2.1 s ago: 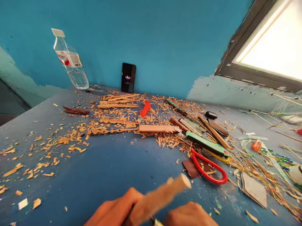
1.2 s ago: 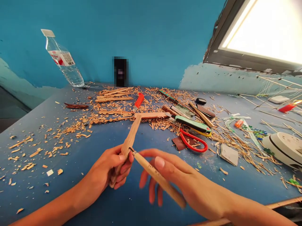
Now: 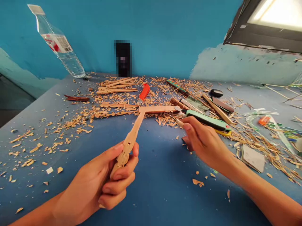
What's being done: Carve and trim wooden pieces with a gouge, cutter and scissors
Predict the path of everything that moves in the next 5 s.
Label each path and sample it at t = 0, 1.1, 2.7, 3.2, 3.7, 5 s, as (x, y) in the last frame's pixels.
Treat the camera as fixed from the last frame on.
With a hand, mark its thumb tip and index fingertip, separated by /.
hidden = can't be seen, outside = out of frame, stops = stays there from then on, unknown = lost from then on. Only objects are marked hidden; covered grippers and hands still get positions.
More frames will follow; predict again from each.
carved wooden stick with a hole: (128, 144) (139, 153) (137, 163) (140, 164) (133, 167) (136, 162)
wooden-handled gouge: (187, 128) (166, 158) (162, 165) (163, 173) (161, 170) (164, 164)
left hand: (128, 144)/(136, 157) (140, 155)/(145, 163) (145, 173)/(148, 181) (148, 179)/(147, 182) (145, 189)/(149, 185) (132, 173)/(131, 187)
right hand: (181, 126)/(178, 125) (170, 161)/(163, 159) (159, 168)/(158, 153) (155, 168)/(162, 194) (153, 173)/(162, 174) (163, 169)/(157, 168)

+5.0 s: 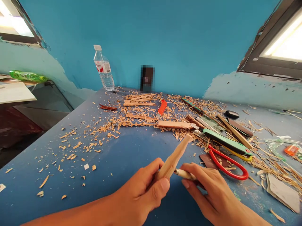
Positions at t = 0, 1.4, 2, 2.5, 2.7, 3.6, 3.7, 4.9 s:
carved wooden stick with a hole: (168, 168) (143, 147) (158, 160) (161, 163) (159, 165) (160, 165) (162, 168) (153, 165)
wooden-handled gouge: (190, 176) (201, 173) (192, 179) (185, 176) (184, 179) (188, 172) (190, 175) (187, 179)
left hand: (170, 175)/(162, 190) (142, 142)/(150, 156) (155, 159)/(165, 172) (167, 169)/(166, 175) (167, 174)/(166, 170) (167, 171)/(164, 179) (168, 177)/(166, 183) (158, 168)/(158, 184)
right hand: (188, 181)/(183, 179) (195, 163)/(184, 172) (196, 181)/(184, 167) (196, 187)/(186, 164) (190, 186)/(186, 161) (185, 176)/(178, 168) (188, 179)/(183, 174) (186, 185)/(174, 176)

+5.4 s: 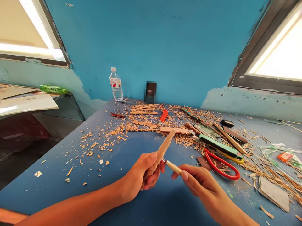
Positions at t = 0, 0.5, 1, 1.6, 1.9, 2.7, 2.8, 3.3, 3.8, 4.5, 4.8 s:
wooden-handled gouge: (179, 171) (180, 170) (182, 172) (182, 172) (179, 174) (176, 167) (177, 167) (176, 170) (175, 163) (176, 163) (175, 157)
left hand: (158, 152)/(162, 172) (158, 151)/(163, 167) (162, 155)/(163, 171) (162, 157)/(161, 173) (164, 155)/(162, 173) (161, 153)/(158, 170) (162, 153)/(158, 170) (161, 158)/(160, 175) (163, 158)/(160, 170) (165, 159)/(161, 170) (169, 154)/(163, 164)
right hand: (181, 174)/(172, 176) (180, 172)/(171, 166) (178, 171)/(176, 172) (177, 175)/(172, 175) (180, 172)/(170, 177) (177, 168)/(173, 178) (178, 160)/(172, 180) (174, 163)/(170, 179) (173, 165)/(176, 177) (175, 163)/(186, 179) (175, 158)/(180, 165)

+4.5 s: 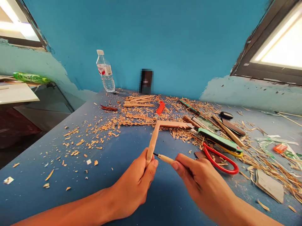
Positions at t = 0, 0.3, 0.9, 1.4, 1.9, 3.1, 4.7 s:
carved wooden stick with a hole: (151, 151) (150, 153) (160, 156) (158, 157) (152, 138) (154, 151) (153, 176)
wooden-handled gouge: (173, 163) (172, 155) (182, 166) (185, 180) (191, 147) (178, 164) (178, 186)
left hand: (161, 159)/(156, 170) (166, 154)/(158, 164) (172, 167)/(165, 174) (169, 172)/(159, 179) (155, 138)/(153, 146) (152, 162)/(154, 151) (170, 181)/(157, 198)
right hand: (172, 163)/(184, 180) (172, 157)/(177, 163) (176, 163)/(191, 183) (177, 168)/(194, 204) (190, 151)/(185, 151) (185, 171)/(176, 156) (172, 181)/(173, 208)

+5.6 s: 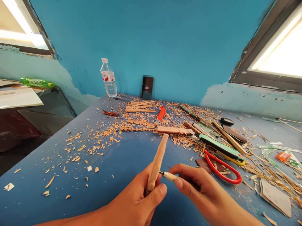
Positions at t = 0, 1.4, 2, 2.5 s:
carved wooden stick with a hole: (155, 171) (150, 169) (152, 174) (155, 180)
wooden-handled gouge: (177, 180) (173, 183) (175, 184) (181, 191)
left hand: (168, 182)/(165, 185) (160, 182)/(156, 177) (164, 183)/(159, 189) (167, 191)/(160, 193)
right hand: (174, 181)/(168, 183) (174, 179)/(178, 202) (176, 188)/(177, 200) (179, 185)/(188, 215)

